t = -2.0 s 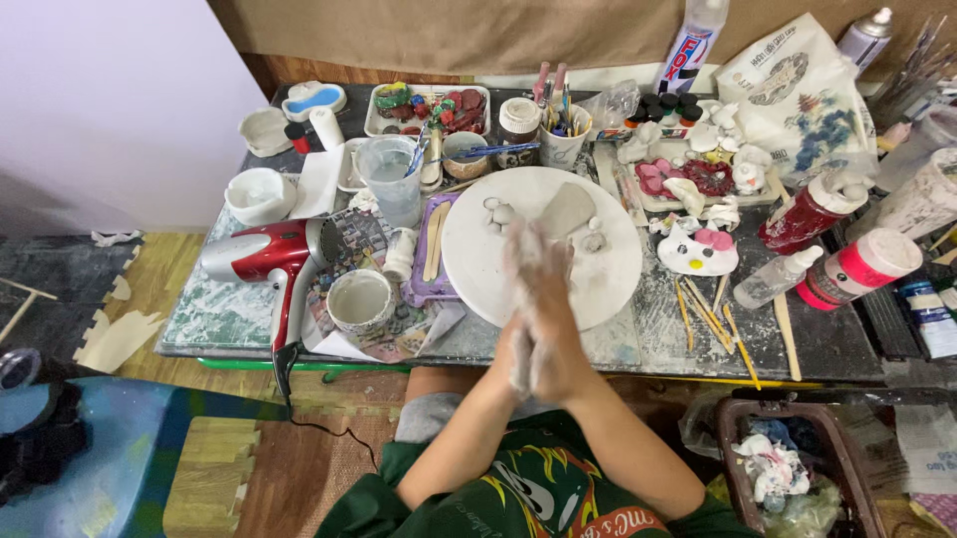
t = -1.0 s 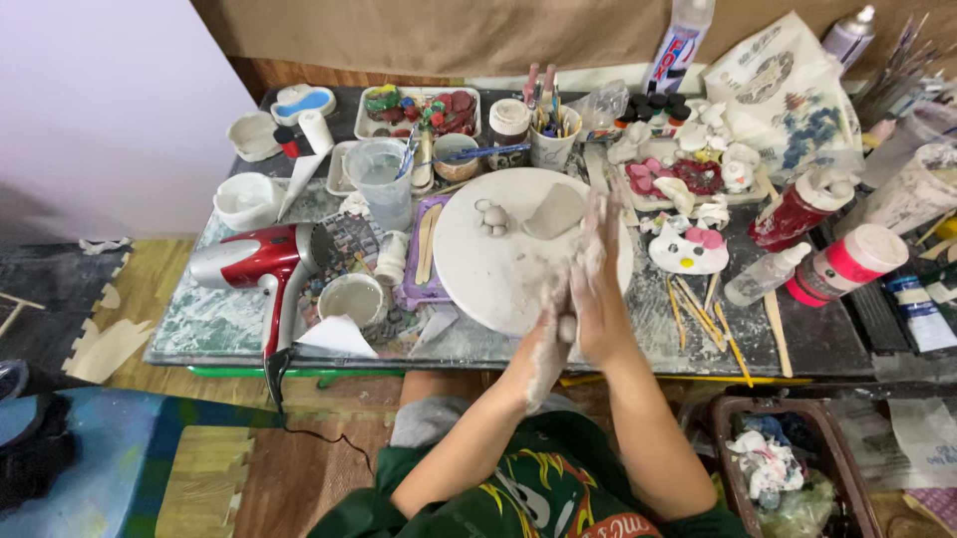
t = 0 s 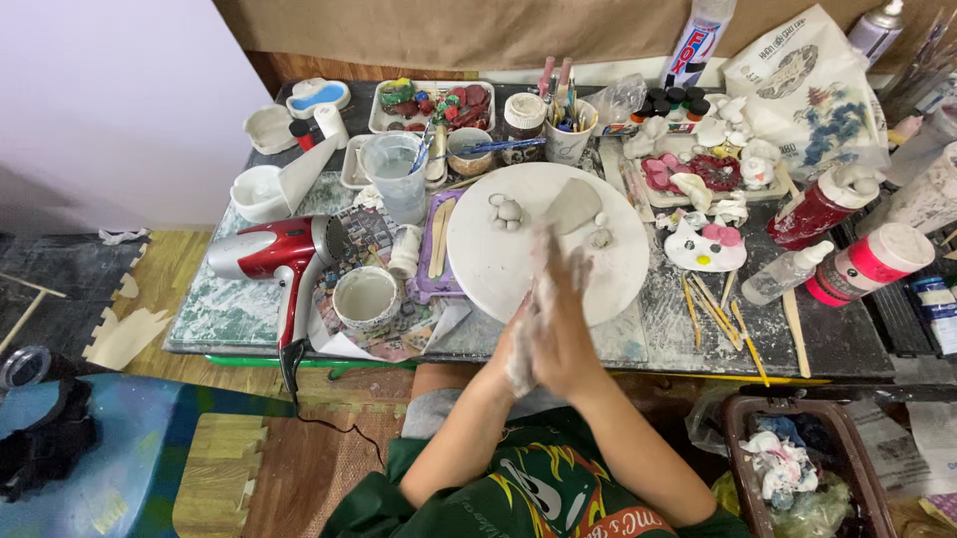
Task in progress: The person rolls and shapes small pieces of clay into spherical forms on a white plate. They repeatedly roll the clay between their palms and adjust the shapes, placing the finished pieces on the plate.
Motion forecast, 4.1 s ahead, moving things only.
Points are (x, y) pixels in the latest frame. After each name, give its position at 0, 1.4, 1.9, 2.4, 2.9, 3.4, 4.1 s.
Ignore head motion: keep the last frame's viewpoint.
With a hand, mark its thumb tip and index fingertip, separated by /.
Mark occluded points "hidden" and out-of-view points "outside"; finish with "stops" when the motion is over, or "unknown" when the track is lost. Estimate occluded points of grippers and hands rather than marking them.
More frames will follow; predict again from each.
small gray clay ball: hidden (547, 287) (547, 287) (547, 287) (566, 280) stops
left hand: (535, 294)/(547, 269) (494, 262)/(484, 227) (490, 240)/(473, 201) (493, 254)/(480, 212) (571, 299)/(556, 260) (570, 289)/(562, 241) (567, 290)/(562, 244)
right hand: (531, 312)/(552, 242) (592, 265)/(593, 237) (524, 250)/(531, 199) (576, 241)/(581, 196) (609, 285)/(605, 251) (594, 293)/(593, 254) (598, 283)/(629, 252)

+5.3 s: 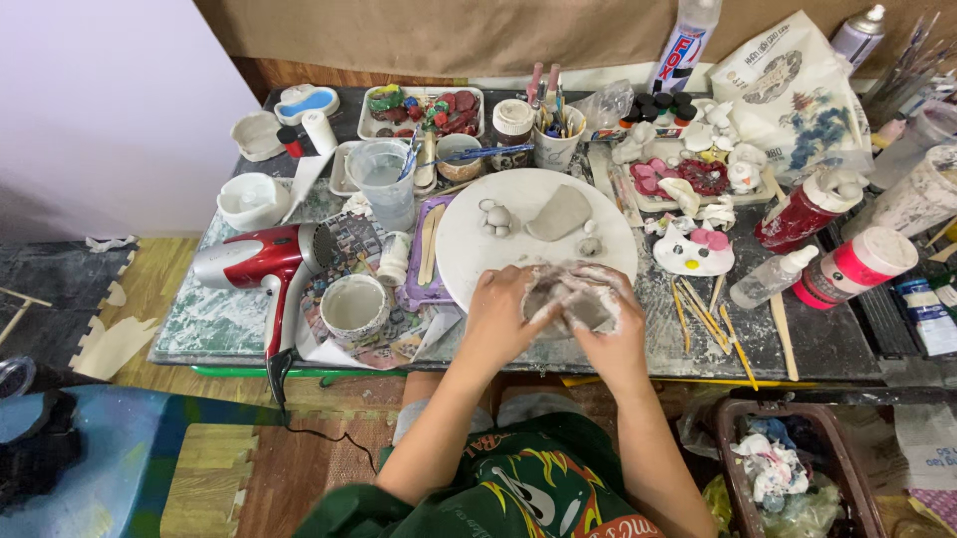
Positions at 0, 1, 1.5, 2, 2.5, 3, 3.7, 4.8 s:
small gray clay ball: (559, 293) (548, 292) (548, 302) (542, 304) (538, 303) (536, 297) stops
left hand: (558, 305)/(544, 271) (559, 302)/(555, 295) (558, 312)/(559, 299) (557, 320)/(559, 306) (548, 316)/(551, 291) (539, 301)/(544, 279) (540, 302)/(544, 288) (544, 301)/(553, 291)
right hand: (572, 312)/(574, 278) (556, 315)/(563, 277) (554, 317)/(561, 280) (549, 332)/(549, 284) (552, 322)/(552, 293) (543, 317)/(553, 289) stops

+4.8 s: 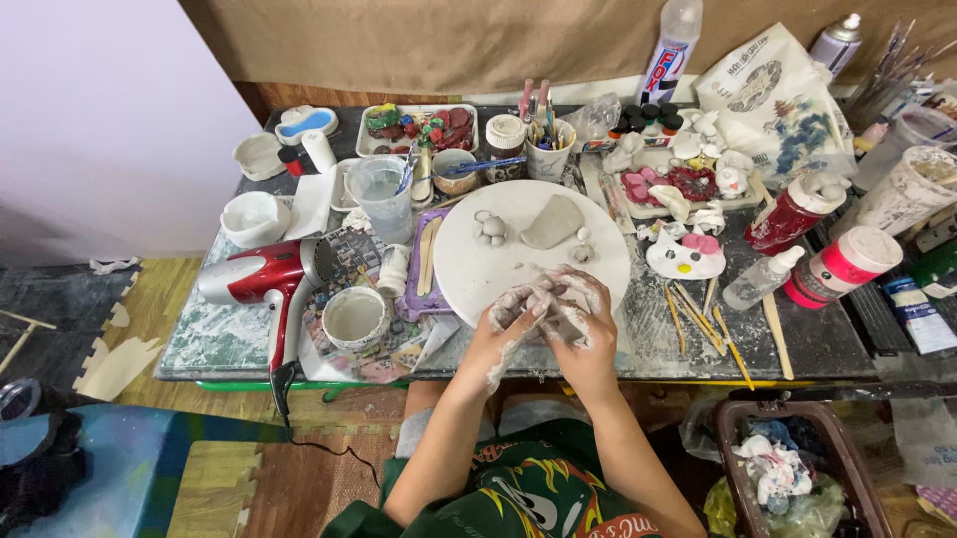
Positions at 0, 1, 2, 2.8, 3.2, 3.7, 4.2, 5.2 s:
left hand: (541, 307)/(549, 297) (537, 306)/(543, 285) (520, 294)/(531, 274) (525, 298)/(549, 297) (523, 301)/(551, 300) (521, 302)/(549, 307) (515, 302)/(542, 295) (539, 308)/(544, 290)

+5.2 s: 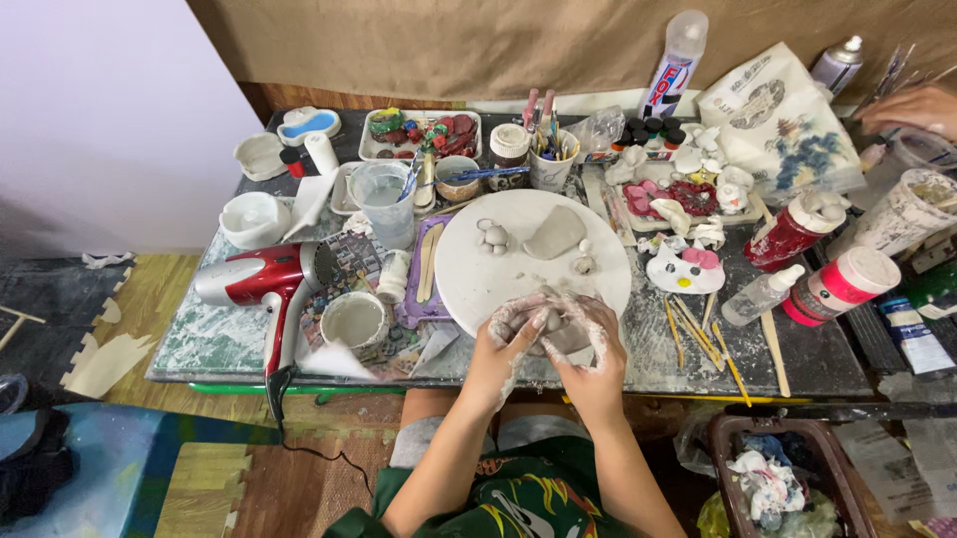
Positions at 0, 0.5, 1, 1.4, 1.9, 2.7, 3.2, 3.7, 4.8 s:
small gray clay ball: (550, 318) (551, 315) (535, 297) (531, 300) (538, 313) hidden hidden (555, 315) (541, 320)
left hand: (541, 317)/(546, 299) (539, 318)/(545, 299) (540, 307)/(535, 279) (533, 314)/(508, 272) (530, 328)/(527, 294) (538, 340)/(539, 305) (544, 346)/(551, 317) (551, 371)/(536, 288) (537, 326)/(542, 315)
right hand: (547, 338)/(567, 304) (556, 331)/(574, 297) (529, 340)/(579, 275) (535, 328)/(587, 285) (538, 330)/(570, 285) (548, 334)/(569, 294) (557, 337)/(566, 293) (558, 334)/(585, 288) (541, 336)/(561, 300)

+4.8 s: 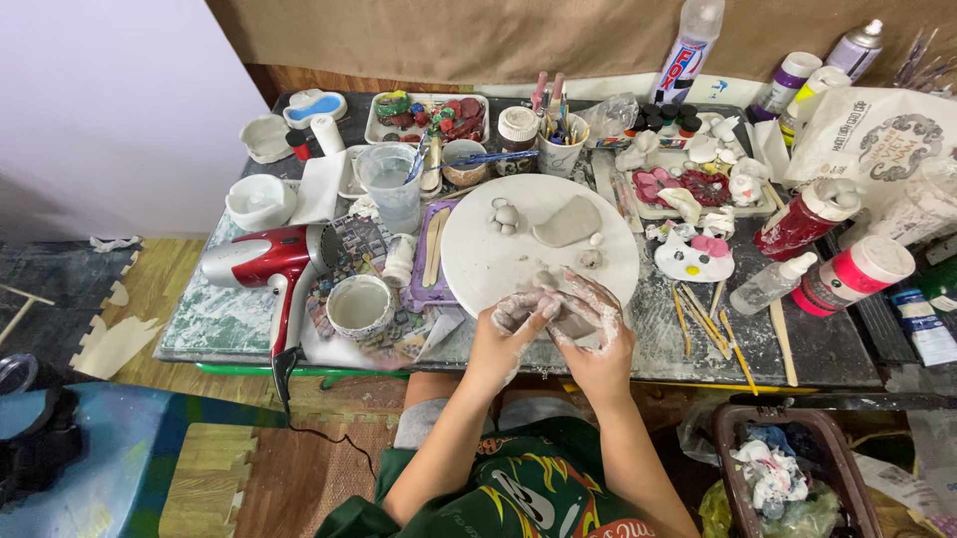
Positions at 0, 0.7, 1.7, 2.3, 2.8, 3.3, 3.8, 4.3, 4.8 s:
left hand: (546, 313)/(551, 301) (539, 307)/(555, 314) (527, 296)/(550, 299) (532, 304)/(553, 304) (537, 305)/(553, 295) (535, 303)/(558, 306) (548, 310)/(559, 305) (557, 317)/(559, 308) (555, 321)/(561, 314)

